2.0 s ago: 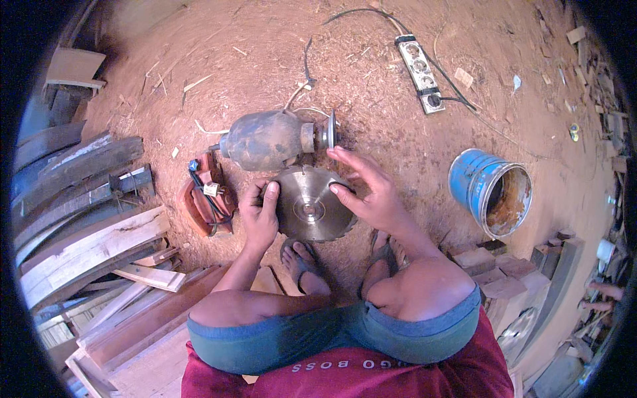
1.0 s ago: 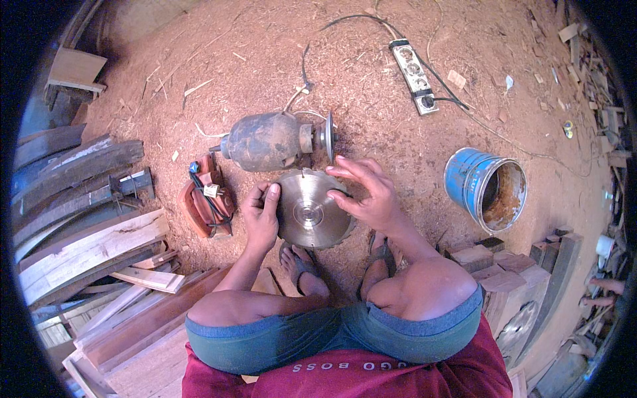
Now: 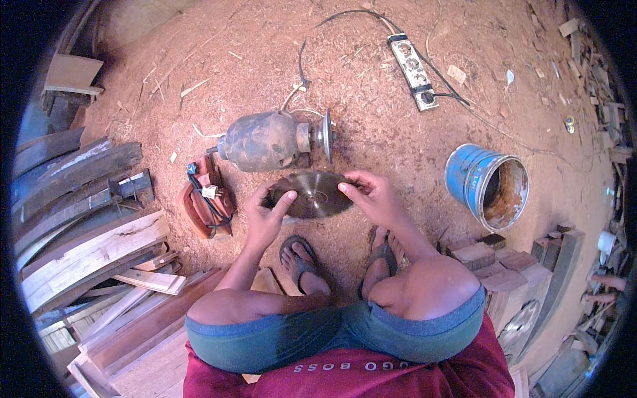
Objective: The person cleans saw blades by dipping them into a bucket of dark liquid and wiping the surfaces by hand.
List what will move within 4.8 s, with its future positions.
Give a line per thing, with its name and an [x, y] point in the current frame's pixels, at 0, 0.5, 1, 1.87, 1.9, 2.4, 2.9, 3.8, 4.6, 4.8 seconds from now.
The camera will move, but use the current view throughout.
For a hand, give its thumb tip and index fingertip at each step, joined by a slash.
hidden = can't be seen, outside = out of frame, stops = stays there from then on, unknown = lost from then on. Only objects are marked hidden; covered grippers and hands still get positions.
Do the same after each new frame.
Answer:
silver circular saw blade: [313, 195] [316, 201] [317, 200] [316, 200] [316, 200] [316, 200] [316, 201] [316, 200] [308, 210] [310, 211]
left hand: [292, 196]/[285, 189] [302, 187]/[295, 181] [302, 186]/[296, 176] [302, 186]/[297, 176] [302, 186]/[296, 176] [301, 186]/[296, 177] [301, 186]/[295, 180] [301, 186]/[295, 175] [291, 194]/[286, 185] [293, 195]/[287, 185]
right hand: [342, 189]/[341, 182] [341, 177]/[340, 177] [340, 176]/[340, 176] [340, 175]/[340, 176] [340, 175]/[340, 176] [340, 175]/[340, 177] [339, 175]/[340, 176] [339, 174]/[339, 176] [336, 189]/[332, 156] [337, 190]/[334, 160]

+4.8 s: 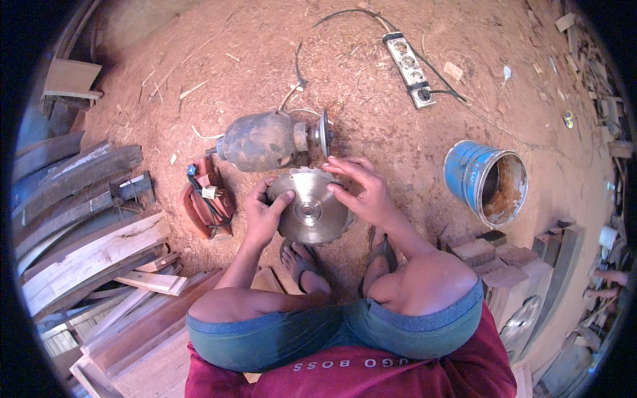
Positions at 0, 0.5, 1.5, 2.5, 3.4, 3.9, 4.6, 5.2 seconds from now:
silver circular saw blade: [309, 209] [310, 199] [316, 198] [315, 197] [314, 198] [315, 202] [313, 193] [310, 189]
right hand: [335, 188]/[332, 158] [336, 183]/[335, 180] [337, 177]/[338, 175] [335, 177]/[336, 175] [335, 175]/[336, 176] [332, 182]/[333, 179] [335, 191]/[334, 186] [337, 200]/[335, 189]

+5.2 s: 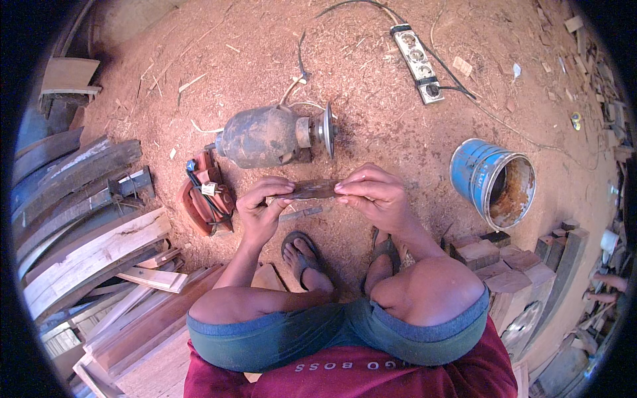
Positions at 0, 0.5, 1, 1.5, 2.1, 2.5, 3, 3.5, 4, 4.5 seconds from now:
left hand: [292, 197]/[290, 190] [291, 205]/[284, 196] [292, 198]/[285, 191] [302, 180]/[298, 176] [304, 174]/[300, 173] stops
right hand: [341, 201]/[339, 190] [341, 205]/[341, 192] [341, 199]/[342, 187] [339, 175]/[339, 176] [340, 169]/[340, 171] stops

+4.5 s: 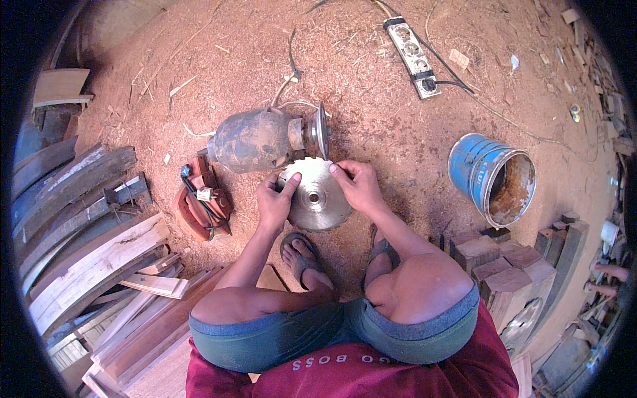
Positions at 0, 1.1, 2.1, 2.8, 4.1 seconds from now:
silver circular saw blade: [315, 196] [314, 197] [295, 213] [295, 217] [291, 204]
left hand: [298, 176]/[293, 171] [297, 176]/[294, 173] [278, 190]/[269, 182] [277, 191]/[269, 183] [261, 203]/[249, 198]
right hand: [333, 167]/[334, 169] [332, 168]/[332, 169] [326, 195]/[319, 163] [324, 200]/[322, 169] [326, 206]/[329, 196]

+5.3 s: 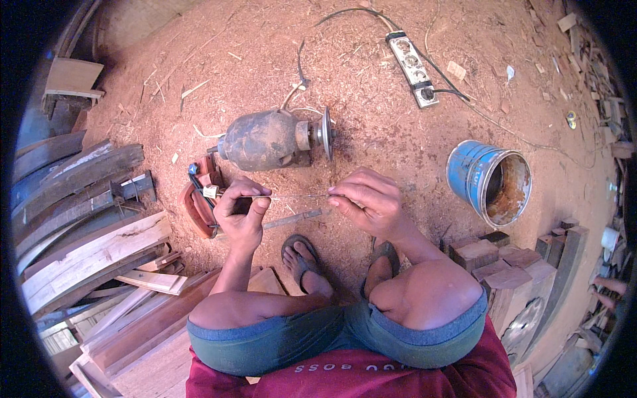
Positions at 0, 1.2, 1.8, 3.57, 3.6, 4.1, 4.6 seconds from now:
silver circular saw blade: [296, 196] [298, 197] [301, 198] [315, 198] stops
left hand: [267, 198]/[256, 194] [264, 198]/[260, 190] [268, 196]/[267, 188] [292, 179]/[290, 178] stops
right hand: [331, 199]/[335, 191] [328, 204]/[335, 196] [325, 205]/[334, 200] [338, 170]/[338, 174] stops

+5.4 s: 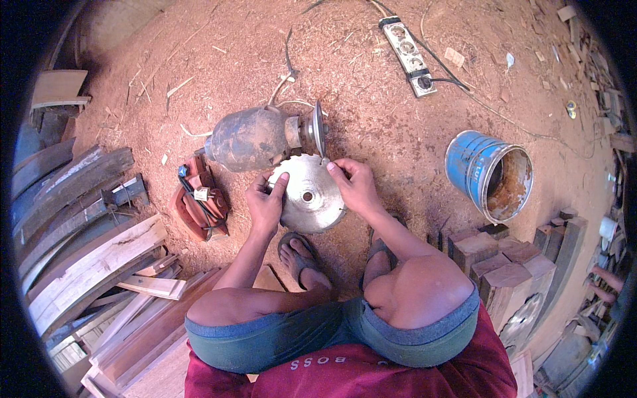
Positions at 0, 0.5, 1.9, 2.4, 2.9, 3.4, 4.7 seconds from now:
silver circular saw blade: [308, 195] [308, 196] [307, 195] [308, 195] [306, 195] [290, 203] [343, 189]
left hand: [285, 175]/[281, 172] [285, 175]/[281, 172] [285, 175]/[281, 172] [284, 175]/[282, 172] [283, 175]/[280, 172] [258, 185]/[254, 181] [319, 149]/[313, 145]
right hand: [330, 166]/[331, 169] [330, 166]/[330, 169] [329, 165]/[329, 169] [330, 164]/[330, 168] [329, 164]/[329, 168] [324, 183]/[325, 151] [497, 158]/[499, 163]

